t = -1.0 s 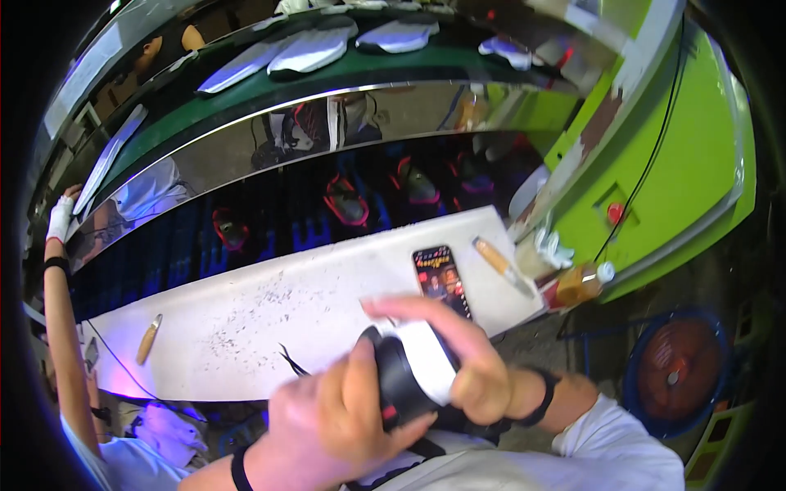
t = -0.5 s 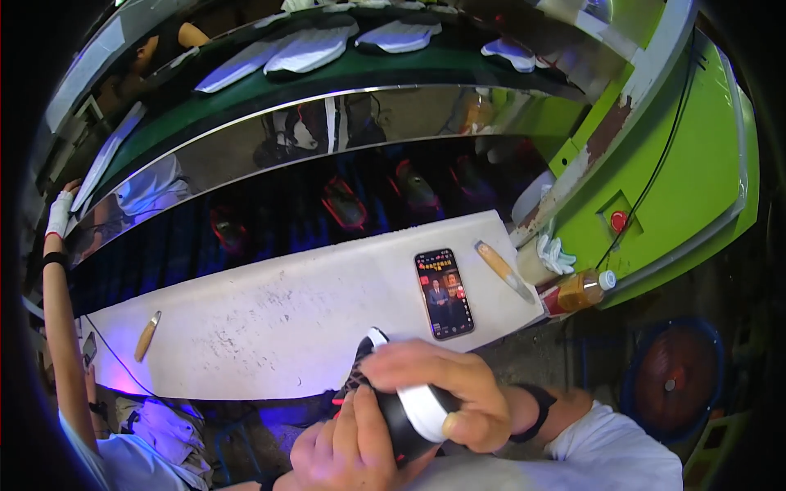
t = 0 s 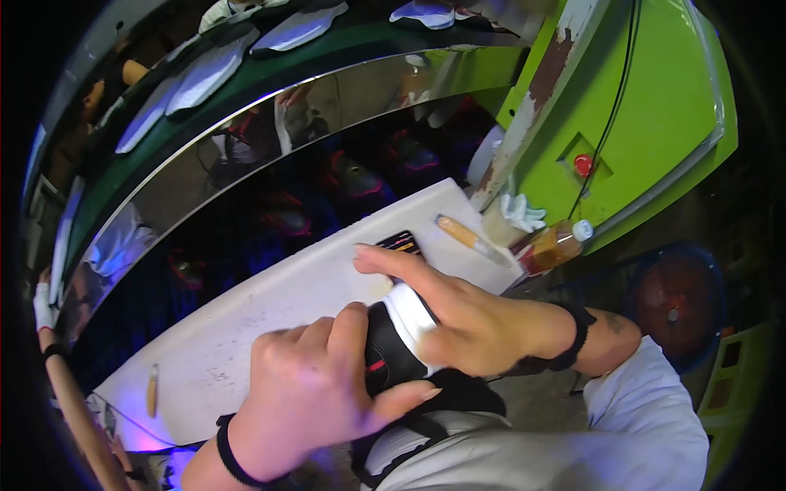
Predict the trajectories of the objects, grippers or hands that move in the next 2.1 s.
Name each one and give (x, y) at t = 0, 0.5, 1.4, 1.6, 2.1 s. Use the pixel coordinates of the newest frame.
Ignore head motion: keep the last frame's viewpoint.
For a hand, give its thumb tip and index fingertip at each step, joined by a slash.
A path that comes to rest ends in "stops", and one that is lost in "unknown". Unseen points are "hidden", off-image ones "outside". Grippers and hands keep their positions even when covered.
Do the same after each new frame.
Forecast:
black sneaker with red trim and white sole: (393, 338) (287, 393) (280, 386) (289, 390) (280, 388)
wooden-handled knife: (472, 239) (450, 234) (353, 284) (473, 225) (472, 248)
left hand: (425, 387)/(357, 326) (288, 464)/(248, 397) (265, 445)/(225, 384) (275, 458)/(223, 397) (257, 414)/(222, 398)
right hand: (413, 347)/(367, 273) (447, 244)/(444, 217) (339, 264)/(332, 293) (462, 231)/(463, 207) (318, 408)/(293, 346)

